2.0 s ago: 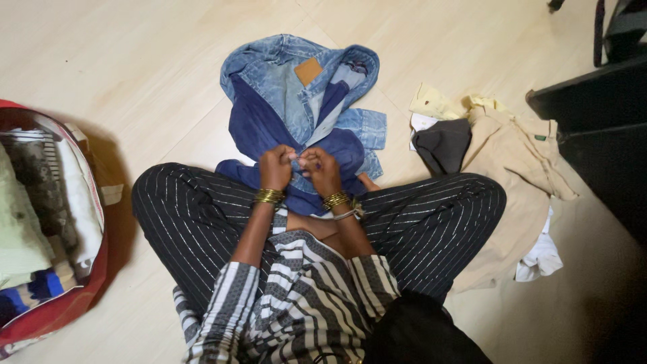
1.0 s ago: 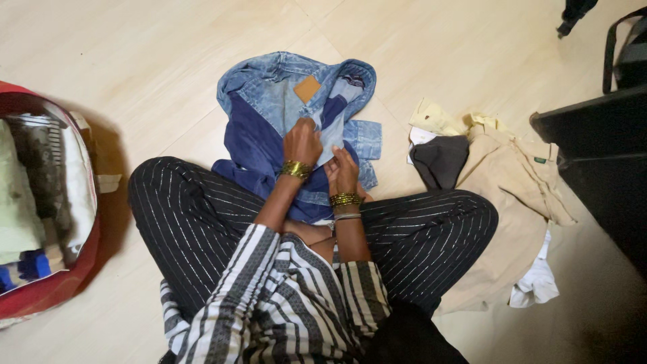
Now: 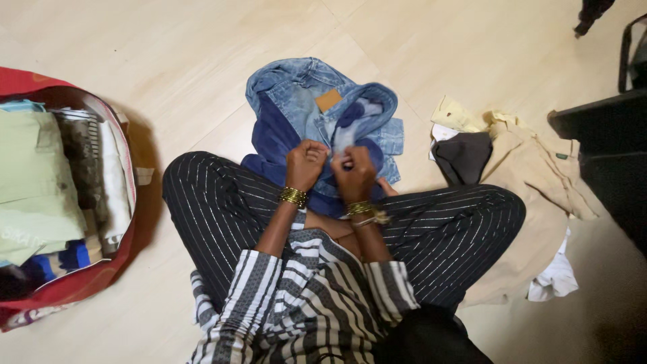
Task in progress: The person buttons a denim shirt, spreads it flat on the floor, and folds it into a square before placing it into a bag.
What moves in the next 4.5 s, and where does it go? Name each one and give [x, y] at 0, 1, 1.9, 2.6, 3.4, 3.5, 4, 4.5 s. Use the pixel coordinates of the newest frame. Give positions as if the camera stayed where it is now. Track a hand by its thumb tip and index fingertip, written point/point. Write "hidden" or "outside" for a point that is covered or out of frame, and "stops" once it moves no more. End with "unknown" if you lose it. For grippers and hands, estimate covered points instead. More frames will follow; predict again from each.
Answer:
two-tone blue denim shirt: [318, 128] [315, 127] [314, 124] [315, 127] [318, 128] [311, 131] [168, 182] [287, 15]
left hand: [326, 150]/[323, 149] [316, 146]/[315, 145] [318, 146]/[313, 144] [322, 152]/[314, 152] [318, 136]/[303, 119] [304, 140]/[280, 123] [2, 188]/outside outside
right hand: [337, 154]/[345, 152] [326, 152]/[325, 149] [328, 154]/[326, 151] [352, 144]/[345, 145] [292, 186]/[296, 172] [280, 202]/[285, 195] [314, 181]/[334, 107] [382, 77]/[388, 45]

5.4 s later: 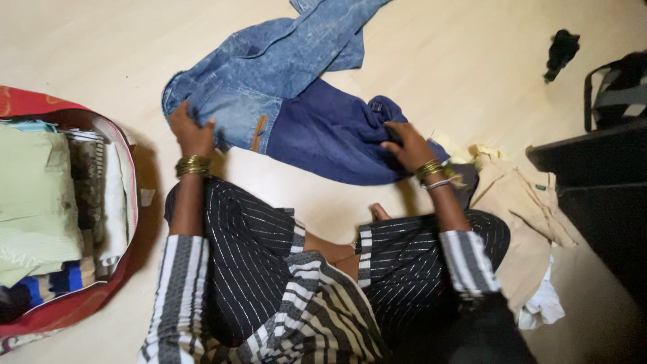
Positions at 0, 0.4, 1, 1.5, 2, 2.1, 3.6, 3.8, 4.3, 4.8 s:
two-tone blue denim shirt: [293, 111] [292, 108] [296, 101] [293, 108] [283, 109] [286, 105] [292, 124] [288, 121] [310, 105] [296, 95]
left hand: [212, 122]/[185, 102] [237, 143]/[205, 117] [243, 152]/[206, 130] [229, 151]/[223, 154] [231, 127]/[193, 98] [178, 110]/[174, 97] [259, 170]/[275, 121] [264, 167]/[272, 117] [291, 141]/[290, 95] [266, 101]/[253, 75]
right hand: [383, 146]/[387, 123] [373, 160]/[370, 132] [441, 119]/[462, 112] [340, 61]/[341, 68] [310, 91]/[317, 89] [327, 211]/[316, 213] [414, 208]/[407, 204] [403, 131]/[405, 123] [446, 21]/[447, 11] [286, 146]/[285, 111]

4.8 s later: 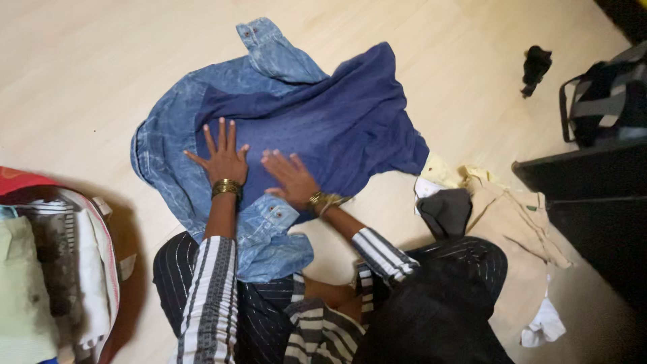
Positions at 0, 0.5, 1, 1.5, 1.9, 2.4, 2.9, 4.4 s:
two-tone blue denim shirt: [278, 136] [284, 147] [285, 169] [288, 155] [274, 146] [271, 136] [271, 140] [271, 150]
left hand: [248, 144]/[232, 120] [260, 151]/[243, 122] [303, 239]/[302, 226] [270, 148]/[258, 131] [254, 144]/[231, 124] [258, 176]/[232, 129] [257, 162]/[246, 131] [211, 246]/[202, 240]
right hand: [272, 189]/[268, 155] [422, 137]/[440, 129] [378, 211]/[381, 209] [284, 96]/[296, 91] [215, 86]/[219, 60] [359, 87]/[367, 66] [342, 61]/[347, 45] [446, 166]/[449, 164]

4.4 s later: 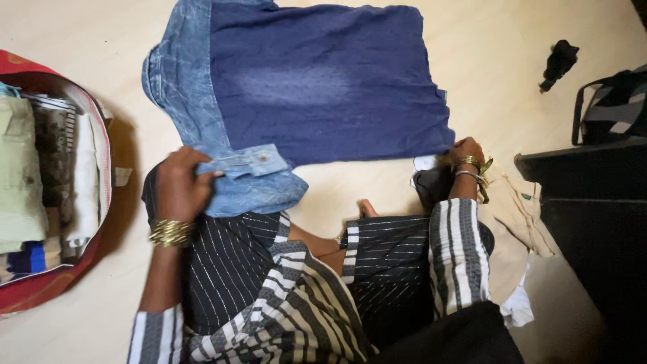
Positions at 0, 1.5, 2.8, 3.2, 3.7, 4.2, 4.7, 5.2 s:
two-tone blue denim shirt: [288, 91] [293, 60] [290, 60] [290, 82] stops
left hand: [216, 169]/[208, 160] [182, 11]/outside [216, 110]/[179, 68] [199, 132]/[182, 113] [210, 93]/[209, 79] [271, 125]/[264, 112] [267, 106]/[242, 86] [273, 103]/[248, 84]
right hand: [454, 145]/[458, 144] [437, 100]/[440, 92] [424, 96]/[443, 78] [438, 113]/[454, 96] [290, 120]/[305, 92] [365, 102]/[382, 85] [357, 104]/[373, 85] [252, 44]/[240, 1]

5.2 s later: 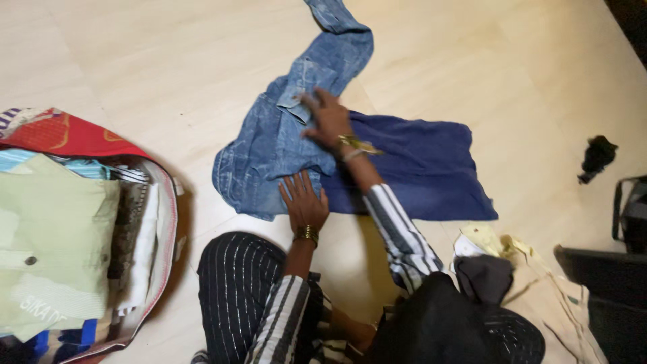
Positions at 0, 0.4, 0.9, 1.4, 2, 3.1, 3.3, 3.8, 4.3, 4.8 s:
two-tone blue denim shirt: [339, 167] [339, 161] [346, 166] [354, 159] [339, 159] [339, 167] stops
left hand: [322, 188]/[301, 170] [323, 190]/[302, 171] [275, 165]/[281, 157] [277, 179]/[274, 184] [285, 204]/[282, 206] [325, 200]/[302, 165] [326, 201]/[303, 164] [317, 206]/[302, 167] [316, 200]/[308, 168] [319, 183]/[287, 158]
right hand: [308, 132]/[304, 98] [352, 57]/[347, 41] [540, 122]/[522, 129] [546, 169]/[537, 175] [495, 181]/[506, 168] [415, 188]/[435, 171] [424, 191]/[444, 175] [423, 199]/[444, 185] [421, 204]/[442, 191] [423, 204]/[442, 192]

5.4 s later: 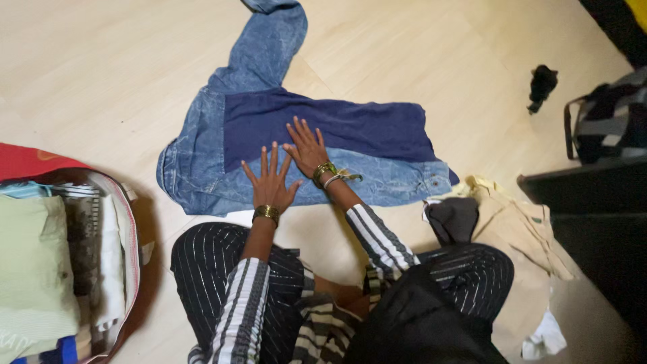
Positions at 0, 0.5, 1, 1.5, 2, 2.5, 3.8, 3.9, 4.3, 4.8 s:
two-tone blue denim shirt: [298, 150] [302, 148] [299, 147] [295, 146] [301, 154] [303, 157] [305, 162] [301, 162] [299, 175] [309, 169]
left hand: [302, 180]/[289, 150] [302, 180]/[290, 152] [301, 180]/[289, 153] [300, 179]/[289, 151] [301, 180]/[289, 151] [301, 180]/[289, 151] [192, 127]/[191, 112] [161, 143]/[159, 132] [261, 238]/[246, 221] [286, 207]/[273, 159]
right hand: [287, 146]/[291, 122] [324, 126]/[336, 103] [329, 113]/[343, 93] [281, 50]/[280, 62] [318, 132]/[314, 133] [387, 113]/[377, 100] [400, 165]/[416, 146] [402, 163]/[418, 144] [379, 159]/[369, 159] [360, 175]/[353, 169]

